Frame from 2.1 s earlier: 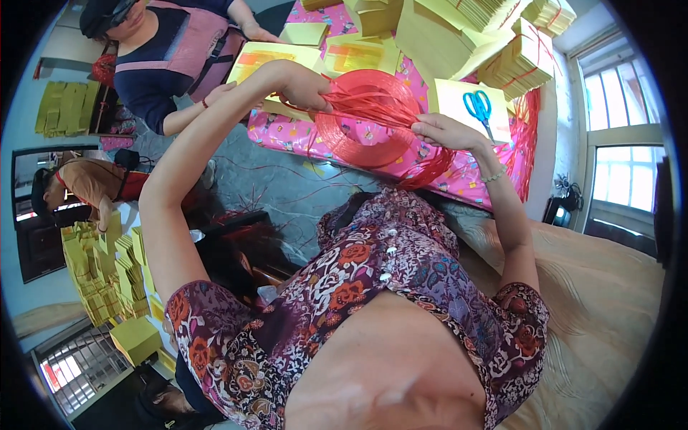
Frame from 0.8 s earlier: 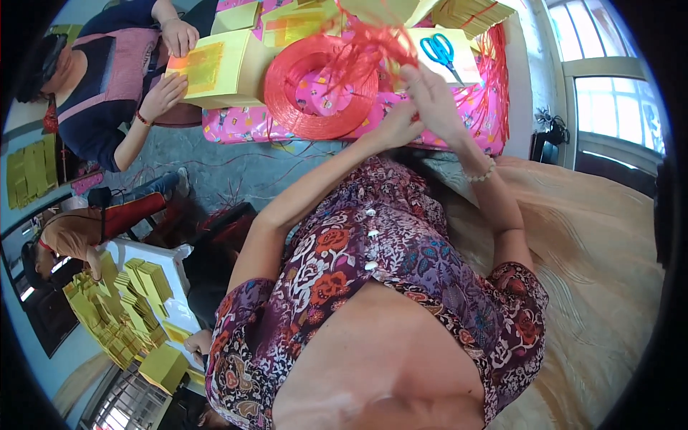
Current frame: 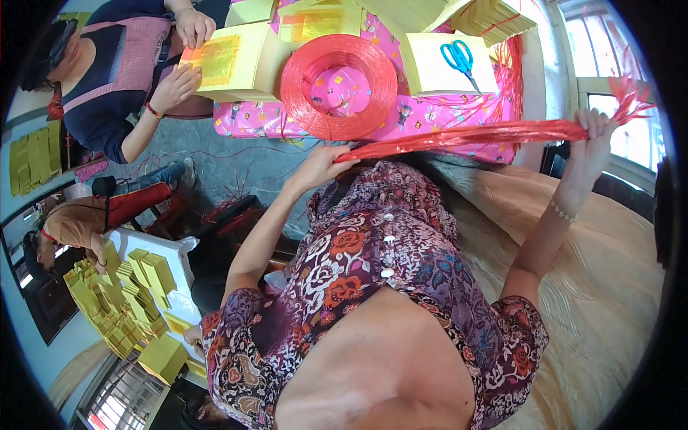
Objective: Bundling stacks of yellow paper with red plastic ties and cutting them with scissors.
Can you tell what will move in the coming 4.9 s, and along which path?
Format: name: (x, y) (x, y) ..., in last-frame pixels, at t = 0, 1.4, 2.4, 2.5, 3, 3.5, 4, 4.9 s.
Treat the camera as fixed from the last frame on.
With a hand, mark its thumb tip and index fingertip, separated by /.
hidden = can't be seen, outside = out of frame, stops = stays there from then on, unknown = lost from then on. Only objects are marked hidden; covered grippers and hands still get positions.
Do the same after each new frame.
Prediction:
bundle of red plastic ties: (451, 137) (383, 138) (404, 129) (405, 128) (340, 169) (369, 154) (361, 155) (356, 138)
left hand: (354, 163)/(352, 160) (294, 118)/(290, 117) (310, 103)/(294, 81) (311, 126)/(303, 103) (239, 143)/(243, 144) (252, 142)/(259, 142) (247, 132)/(258, 132) (239, 84)/(255, 80)
right hand: (616, 121)/(604, 128) (477, 142)/(466, 149) (335, 86)/(353, 81) (334, 88)/(350, 81) (378, 170)/(382, 162) (447, 161)/(455, 156) (455, 172)/(461, 166) (451, 118)/(453, 117)

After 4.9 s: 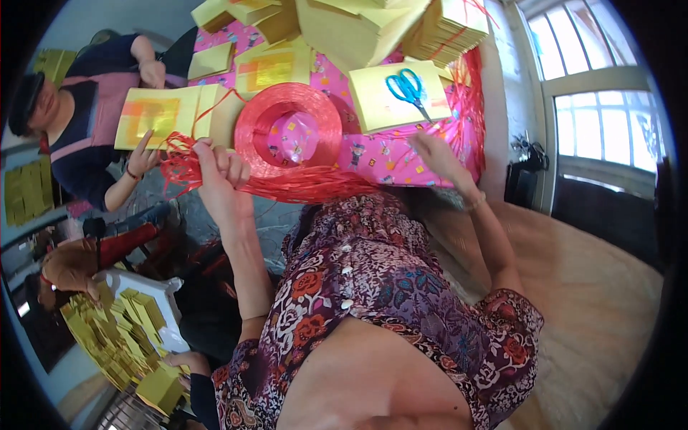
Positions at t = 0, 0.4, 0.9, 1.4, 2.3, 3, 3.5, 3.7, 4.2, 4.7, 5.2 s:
bundle of red plastic ties: (306, 185) (323, 185) (317, 198) (311, 200) (312, 204) (312, 209) (313, 210) (311, 207) (314, 207) stops
blue-handled scissors: (410, 94) (392, 86) (386, 84) (397, 97) (370, 123) (301, 117) (321, 120) (330, 132) (320, 152) (313, 150) (313, 155)
left hand: (197, 146)/(212, 140) (195, 135)/(211, 130) (212, 135)/(228, 132) (217, 140)/(235, 138) (259, 133)/(274, 135) (260, 137)/(276, 143) (269, 135)/(281, 140) (287, 139)/(283, 141) (301, 142)/(291, 143) (304, 144)/(295, 147) (307, 139)/(301, 150)
right hand: (413, 146)/(416, 144) (389, 87)/(401, 80) (384, 88)/(396, 80) (397, 109)/(390, 103) (381, 130)/(377, 127) (312, 119)/(310, 127) (334, 125)/(328, 131) (359, 128)/(345, 144) (346, 143)/(340, 166) (338, 137)/(330, 162) (331, 146)/(328, 162)

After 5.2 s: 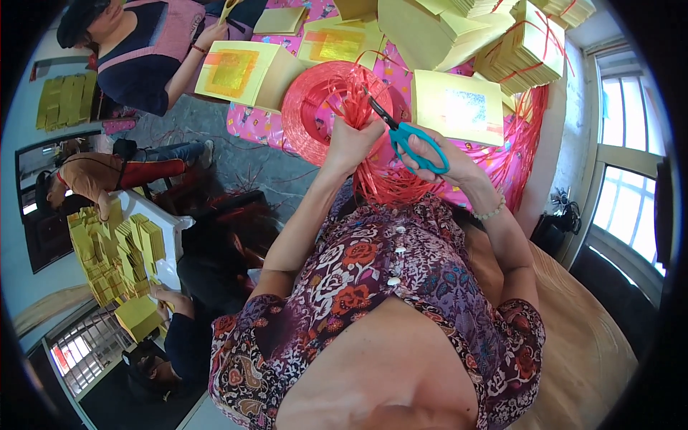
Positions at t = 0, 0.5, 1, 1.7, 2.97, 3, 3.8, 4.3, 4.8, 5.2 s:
blue-handled scissors: (404, 137) (404, 138) (407, 126) (405, 139) (405, 142) (405, 142) (403, 137) (402, 160) (404, 153) (419, 157)
left hand: (383, 122)/(376, 130) (379, 122)/(373, 130) (381, 127)/(376, 124) (371, 113)/(361, 115) (377, 116)/(368, 114) (377, 115)/(369, 114) (344, 92)/(360, 123) (336, 84)/(360, 124) (345, 93)/(385, 107) (342, 88)/(383, 105)
right hand: (412, 136)/(400, 149) (421, 130)/(398, 154) (421, 119)/(401, 144) (422, 135)/(398, 154) (421, 132)/(404, 162) (421, 133)/(404, 163) (400, 149)/(405, 154) (414, 164)/(405, 177) (412, 160)/(404, 165) (437, 159)/(415, 170)

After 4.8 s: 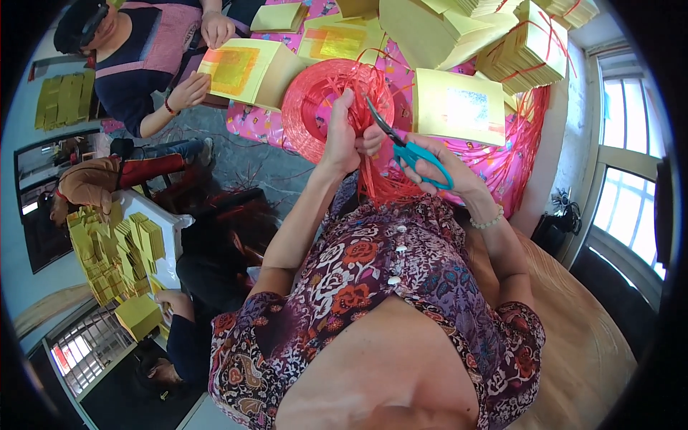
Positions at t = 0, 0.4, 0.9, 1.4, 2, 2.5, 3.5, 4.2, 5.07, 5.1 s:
blue-handled scissors: (406, 153) (421, 156) (419, 153) (416, 153) (430, 149) (413, 158) (409, 152) (413, 151) (425, 142) (425, 141)
left hand: (347, 91)/(387, 106) (344, 87)/(385, 104) (350, 87)/(387, 112) (360, 91)/(398, 116) (351, 83)/(393, 125) (348, 81)/(388, 125) (357, 86)/(375, 134) (361, 89)/(377, 133) (360, 91)/(375, 137) (359, 89)/(374, 138)
right hand: (414, 159)/(406, 164) (439, 158)/(417, 170) (433, 155)/(416, 165) (431, 163)/(417, 166) (448, 162)/(418, 164) (424, 164)/(410, 169) (409, 165)/(409, 162) (424, 157)/(405, 160) (441, 147)/(417, 158) (442, 146)/(418, 158)

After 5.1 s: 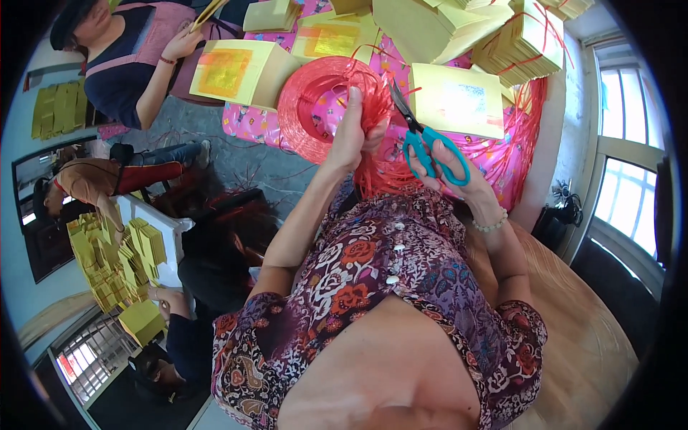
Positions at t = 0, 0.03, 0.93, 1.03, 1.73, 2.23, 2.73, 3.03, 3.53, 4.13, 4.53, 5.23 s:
blue-handled scissors: (421, 138) (421, 137) (428, 128) (430, 126) (428, 135) (428, 132) (438, 141) (425, 143) (431, 137) (418, 147) (424, 129) (476, 107)
left hand: (353, 88)/(371, 134) (353, 87)/(370, 135) (361, 95)/(396, 129) (360, 94)/(395, 128) (346, 84)/(390, 114) (358, 90)/(395, 124) (353, 87)/(391, 122) (359, 89)/(381, 132) (371, 99)/(393, 129) (385, 111)/(379, 109) (402, 122)/(381, 109) (287, 77)/(343, 90)
right hand: (438, 142)/(414, 154) (439, 141)/(415, 154) (444, 130)/(417, 146) (444, 129)/(420, 144) (446, 131)/(420, 155) (446, 127)/(421, 151) (464, 138)/(429, 156) (447, 141)/(415, 162) (450, 138)/(420, 159) (436, 144)/(408, 167) (445, 126)/(415, 150) (480, 123)/(490, 114)

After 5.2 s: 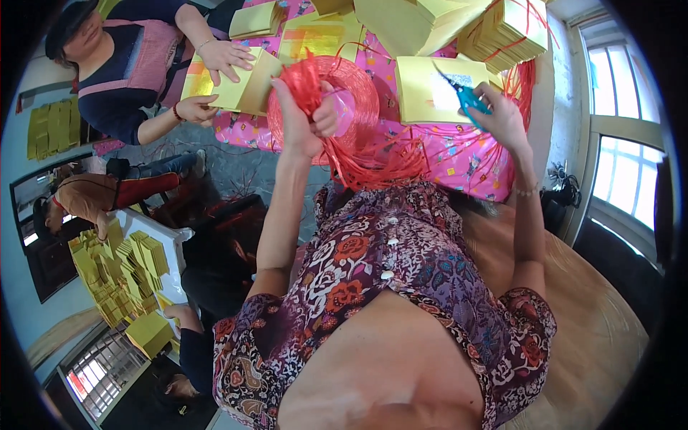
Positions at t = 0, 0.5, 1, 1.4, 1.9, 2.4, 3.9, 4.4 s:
bundle of red plastic ties: (355, 167) (362, 153) (377, 125) (366, 137) (355, 150) (367, 159) (367, 161) (365, 146)
blue-handled scissors: (464, 96) (458, 92) (486, 104) stops
left hand: (272, 80)/(328, 88) (247, 68)/(323, 67) (317, 20)/(360, 41) (158, 102)/(207, 90) (136, 189)/(160, 181) (283, 127)/(240, 108) (346, 167)/(333, 184) (358, 147)/(348, 163)
right hand: (470, 111)/(480, 101) (468, 103)/(475, 89) (364, 131)/(353, 114) (422, 158)/(433, 164) (456, 160)/(466, 164) (381, 166)/(395, 168) (432, 159)/(422, 163) (415, 129)/(404, 121)

